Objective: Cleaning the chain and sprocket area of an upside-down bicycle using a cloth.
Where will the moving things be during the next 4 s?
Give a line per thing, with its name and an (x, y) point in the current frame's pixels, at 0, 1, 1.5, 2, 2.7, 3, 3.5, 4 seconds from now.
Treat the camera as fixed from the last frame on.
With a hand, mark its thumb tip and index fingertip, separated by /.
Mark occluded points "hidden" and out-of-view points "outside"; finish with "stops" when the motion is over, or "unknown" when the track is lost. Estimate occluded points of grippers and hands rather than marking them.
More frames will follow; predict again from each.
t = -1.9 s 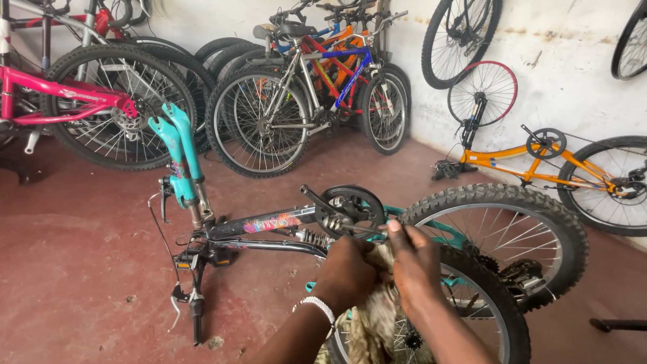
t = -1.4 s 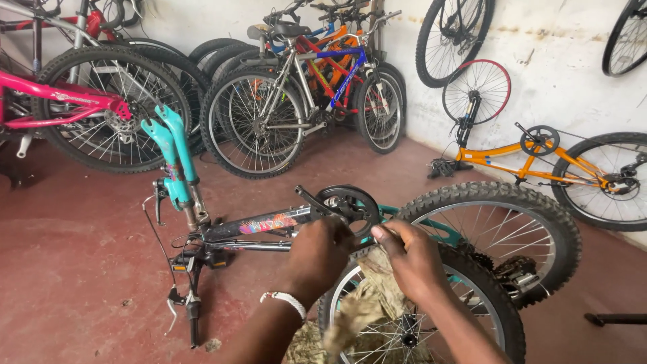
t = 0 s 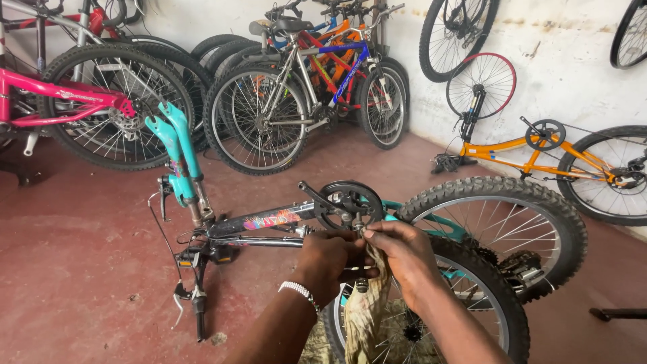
dark metal wheel axle with nuts: (361, 259) (361, 257) (365, 258) (370, 257) (354, 241) (352, 241) (352, 242) (371, 262)
left hand: (357, 246)/(361, 236) (365, 244)/(370, 237) (374, 246)/(373, 238) (362, 247)/(368, 240) (351, 221)/(334, 234) (350, 217)/(339, 233) (350, 220)/(344, 225) (353, 215)/(355, 218)
right hand: (368, 238)/(366, 231) (371, 234)/(374, 231) (367, 233)/(368, 228) (371, 226)/(387, 228) (359, 241)/(359, 243) (357, 239)/(366, 236) (356, 241)/(358, 235) (361, 234)/(360, 234)

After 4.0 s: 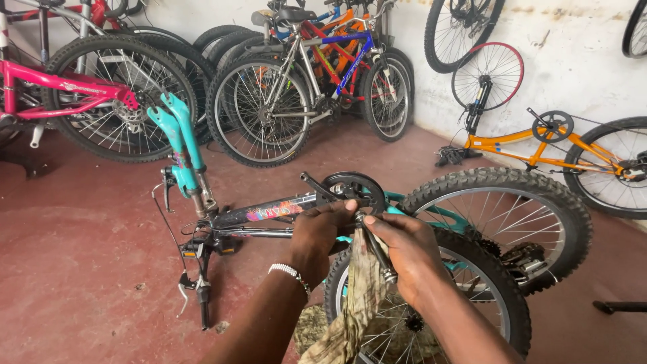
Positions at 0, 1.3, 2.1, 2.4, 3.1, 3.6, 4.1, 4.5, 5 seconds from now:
stained beige cloth: (359, 301) (392, 300) (374, 301) (380, 287) (357, 296) (389, 283) (375, 289) (388, 285) (367, 288)
dark metal wheel axle with nuts: (375, 250) (364, 242) (364, 231) (366, 234) (374, 250) (360, 232) (353, 229) (364, 249) (363, 261)
left hand: (357, 204)/(359, 207) (360, 206)/(354, 215) (363, 201)/(354, 213) (357, 205)/(350, 211) (360, 202)/(368, 198) (340, 203)/(352, 194) (340, 209)/(342, 194) (350, 207)/(359, 207) (356, 218)/(362, 220)
right hand: (365, 222)/(364, 223) (369, 225)/(371, 224) (368, 225)/(370, 221) (367, 226)/(370, 220) (372, 234)/(375, 237) (377, 230)/(377, 203) (380, 221)/(384, 219) (379, 212)/(388, 214) (388, 209)/(396, 208)

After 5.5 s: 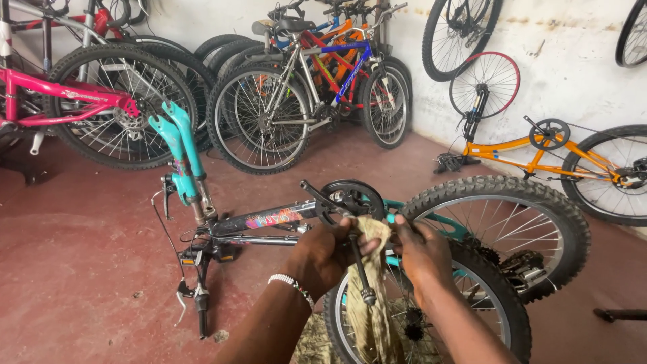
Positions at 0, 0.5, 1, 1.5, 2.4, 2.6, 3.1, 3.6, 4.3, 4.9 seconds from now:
stained beige cloth: (368, 293) (346, 282) (367, 317) (366, 299) (365, 299) (365, 301) (366, 329) (346, 314) (366, 312) (353, 313)
dark metal wheel axle with nuts: (361, 267) (349, 260) (358, 257) (356, 246) (354, 237) (353, 236) (348, 233) (362, 256) (363, 242) (367, 254)
left hand: (344, 225)/(355, 225) (333, 216)/(339, 215) (341, 212)/(340, 212) (342, 212)/(337, 218) (350, 209)/(345, 220) (351, 208)/(346, 221) (342, 213)/(337, 222) (349, 207)/(352, 222) (356, 205)/(352, 223) (353, 210)/(364, 210)
right hand: (399, 221)/(396, 227) (383, 219)/(384, 229) (364, 230)/(368, 225) (354, 236)/(351, 227) (356, 231)/(357, 220) (358, 231)/(360, 228) (347, 236)/(344, 231) (354, 230)/(351, 229) (361, 228)/(365, 224) (362, 230)/(354, 228)

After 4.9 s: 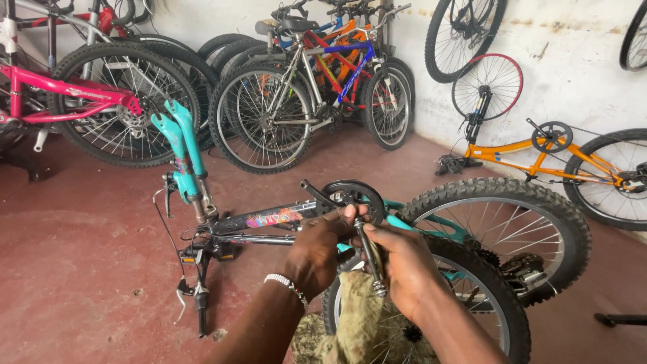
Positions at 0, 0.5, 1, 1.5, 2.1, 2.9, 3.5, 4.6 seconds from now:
stained beige cloth: (355, 313) (350, 309) (369, 316) (387, 303) (374, 312) (375, 305) (380, 325) (383, 299)
dark metal wheel axle with nuts: (369, 255) (369, 251) (358, 235) (360, 249) (359, 246) (363, 231) (371, 241) (353, 228)
left hand: (356, 210)/(367, 211) (352, 199)/(364, 210) (351, 202)/(341, 219) (354, 205)/(362, 206) (362, 212)/(359, 225) (366, 244)/(368, 228) (347, 247)/(359, 246) (364, 236)/(356, 225)
right hand: (365, 231)/(357, 229) (354, 233)/(346, 225) (355, 247)/(357, 240) (382, 224)/(379, 213) (370, 229)/(373, 221) (379, 237)/(374, 219) (370, 246)/(372, 252) (391, 224)/(380, 216)

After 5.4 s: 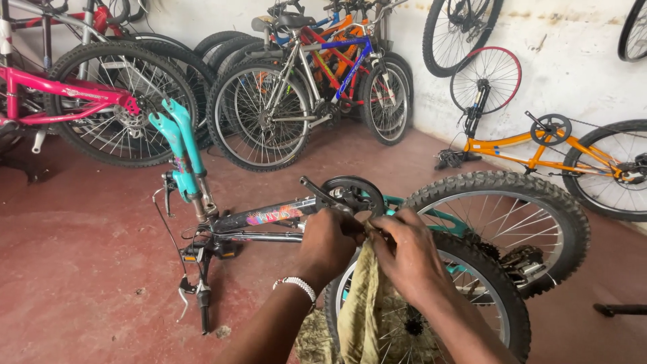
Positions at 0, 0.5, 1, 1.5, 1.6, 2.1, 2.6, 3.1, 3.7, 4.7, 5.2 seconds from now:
stained beige cloth: (361, 301) (348, 306) (368, 294) (352, 294) (350, 294) (349, 311) (350, 310) (352, 314) (349, 318) (380, 299) (352, 304)
left hand: (363, 238)/(364, 229) (350, 244)/(362, 249) (363, 237)/(365, 229) (354, 240)/(359, 239) (350, 241)/(362, 238) (350, 245)/(358, 251) (356, 245)/(358, 256) (348, 256)/(357, 271) (352, 256)/(359, 260) (367, 241)/(362, 234) (358, 254)/(365, 244)
right hand: (375, 237)/(371, 224) (374, 250)/(366, 262) (382, 225)/(389, 211) (371, 234)/(368, 224) (372, 239)/(368, 229) (369, 255)/(367, 259) (375, 245)/(372, 257) (369, 261)/(366, 272) (369, 253)/(371, 268) (381, 226)/(386, 208) (369, 236)/(363, 244)

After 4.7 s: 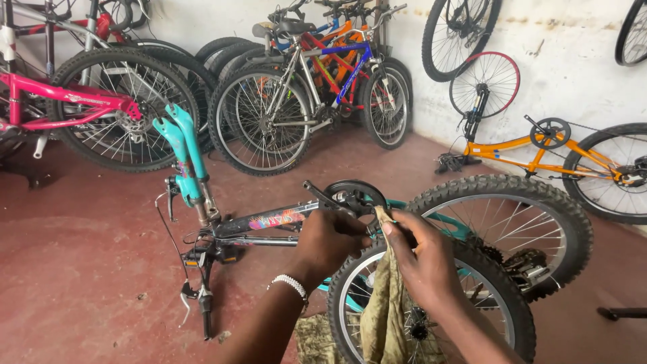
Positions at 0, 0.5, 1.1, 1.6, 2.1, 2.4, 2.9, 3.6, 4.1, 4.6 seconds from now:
stained beige cloth: (385, 301) (357, 307) (402, 302) (366, 305) (359, 314) (345, 305) (359, 304) (384, 314) (378, 317) (391, 313)
dark metal wheel axle with nuts: (364, 236) (365, 239) (366, 243) (372, 248) (380, 264) (379, 253) (374, 243) (386, 244) (377, 237) (382, 239)
left hand: (372, 243)/(367, 237) (362, 256)/(369, 247) (363, 244)/(372, 238) (376, 220)/(388, 223) (382, 234)/(378, 244) (376, 225)/(377, 231) (371, 225)/(361, 233) (387, 256)/(388, 251) (374, 241)/(378, 238) (385, 244)/(382, 236)
right hand: (386, 228)/(390, 210) (374, 238)/(367, 246) (420, 229)/(416, 233) (390, 232)/(387, 225) (404, 226)/(402, 223) (384, 241)/(389, 244) (374, 252)/(381, 241) (384, 247)/(389, 247) (392, 281)/(380, 262) (395, 264)/(383, 259)

